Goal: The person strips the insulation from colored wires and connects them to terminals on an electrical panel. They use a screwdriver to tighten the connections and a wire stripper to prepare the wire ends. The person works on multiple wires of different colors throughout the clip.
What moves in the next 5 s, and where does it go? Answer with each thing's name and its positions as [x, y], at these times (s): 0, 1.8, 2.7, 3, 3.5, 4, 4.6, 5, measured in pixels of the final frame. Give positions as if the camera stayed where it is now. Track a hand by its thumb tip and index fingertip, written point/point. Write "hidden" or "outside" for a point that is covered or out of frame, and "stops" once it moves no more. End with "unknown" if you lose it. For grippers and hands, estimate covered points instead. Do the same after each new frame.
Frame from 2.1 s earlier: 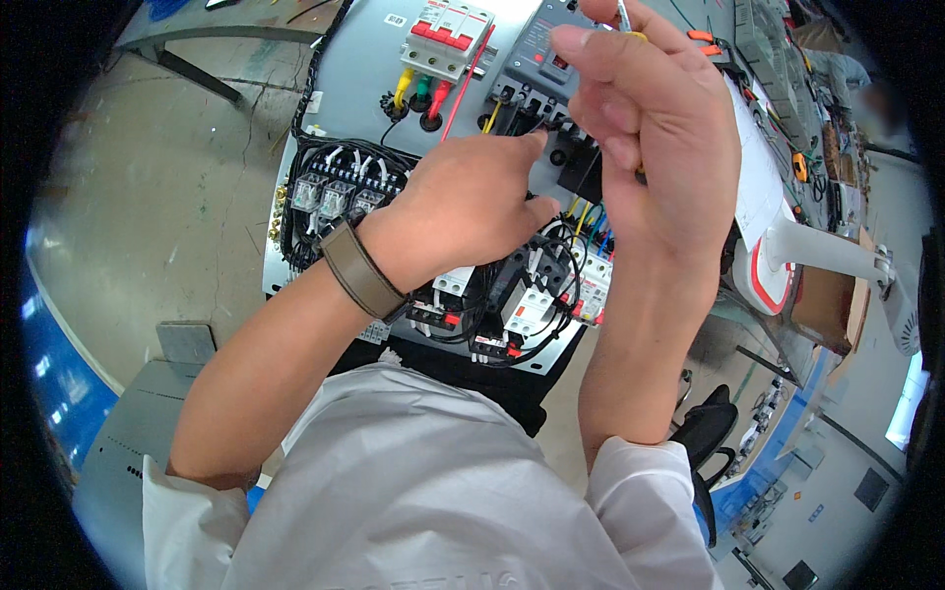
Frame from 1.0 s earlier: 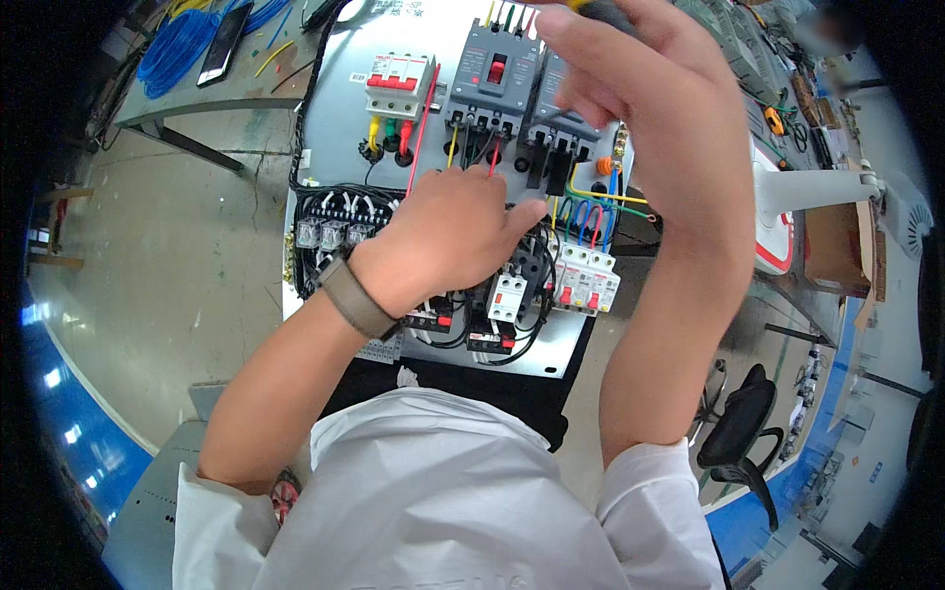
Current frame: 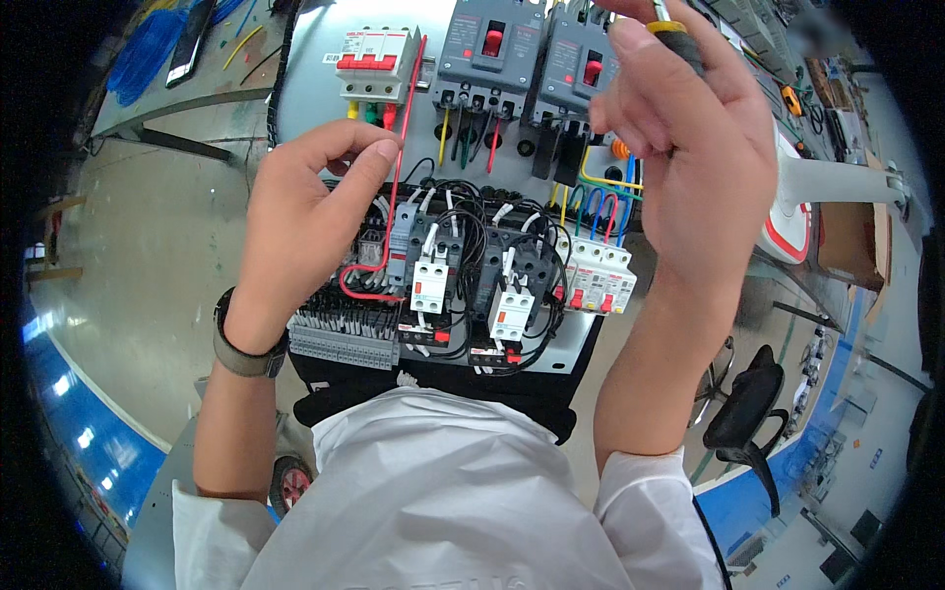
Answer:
yellow and black T-handle hex wrench: [673, 47] [563, 108] [570, 150] [566, 166] [583, 156] [599, 143] [599, 174] [591, 155]
left hand: [392, 147]/[391, 146] [558, 136]/[527, 118] [518, 141]/[526, 126] [543, 145]/[561, 107] [544, 149]/[547, 127] [544, 147]/[559, 122] [555, 147]/[557, 132] [540, 148]/[538, 128]
right hand: [636, 14]/outside [708, 173]/[716, 147] [529, 143]/[546, 120] [553, 153]/[560, 124] [552, 142]/[570, 130] [549, 143]/[569, 132] [549, 142]/[571, 134] [551, 146]/[560, 132]

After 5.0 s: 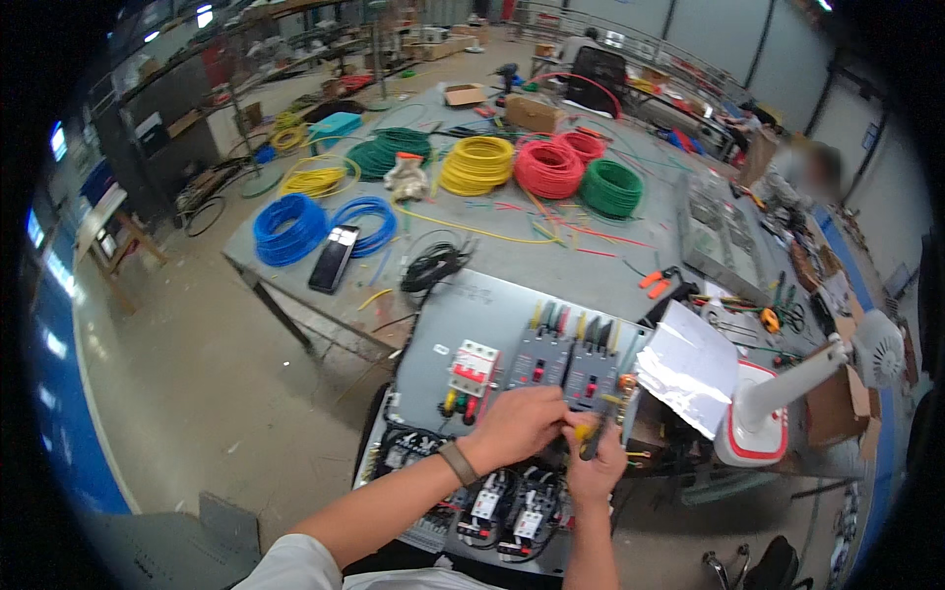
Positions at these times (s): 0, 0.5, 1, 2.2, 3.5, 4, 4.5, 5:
yellow and black T-handle hex wrench: [589, 432] [571, 425] [572, 421] [581, 426] [634, 475] [593, 438] [459, 415] [450, 413]
small metal bolt: hidden hidden hidden hidden [543, 451] [493, 497] hidden hidden
left hand: [560, 428]/[560, 417] [551, 426]/[556, 419] [550, 427]/[560, 414] [534, 410]/[551, 416] [542, 463]/[547, 446] [496, 509]/[497, 493] [415, 505]/[423, 504] [393, 493]/[399, 487]
right hand: [566, 428]/[572, 420] [560, 431]/[566, 416] [562, 431]/[567, 412] [564, 427]/[564, 411] [588, 464]/[585, 455] [544, 466]/[538, 452] [490, 481]/[496, 456] [619, 481]/[618, 473]

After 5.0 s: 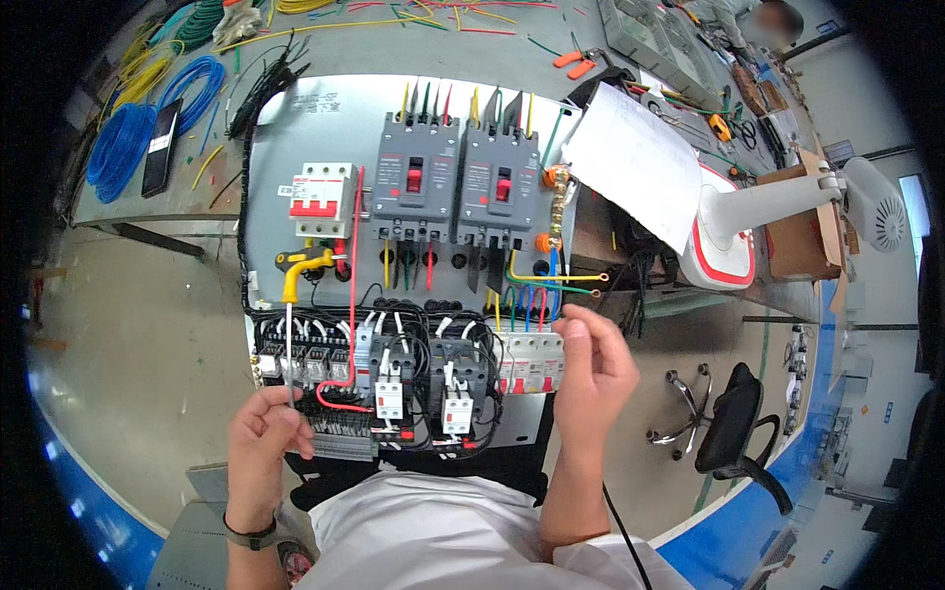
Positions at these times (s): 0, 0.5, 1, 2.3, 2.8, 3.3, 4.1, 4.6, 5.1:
yellow wire with looped end: [540, 277] [534, 275] [562, 309] [432, 401] [465, 443] [483, 474] [455, 464] [466, 491] [421, 453]
left hand: [291, 409]/[298, 396] [287, 433]/[293, 422] [254, 483]/[261, 494] [281, 357]/[403, 416] [418, 428]/[451, 447] [443, 469]/[457, 447] [399, 461]/[439, 469] [437, 501]/[441, 503] [426, 404]/[371, 452]
right hand: [571, 324]/[567, 312] [594, 269]/[590, 263] [649, 285]/[646, 262] [507, 569]/[552, 546] outside/[534, 572] [695, 533]/[572, 525] [649, 493]/[522, 508] [540, 442]/[483, 484] [503, 463]/[434, 462]

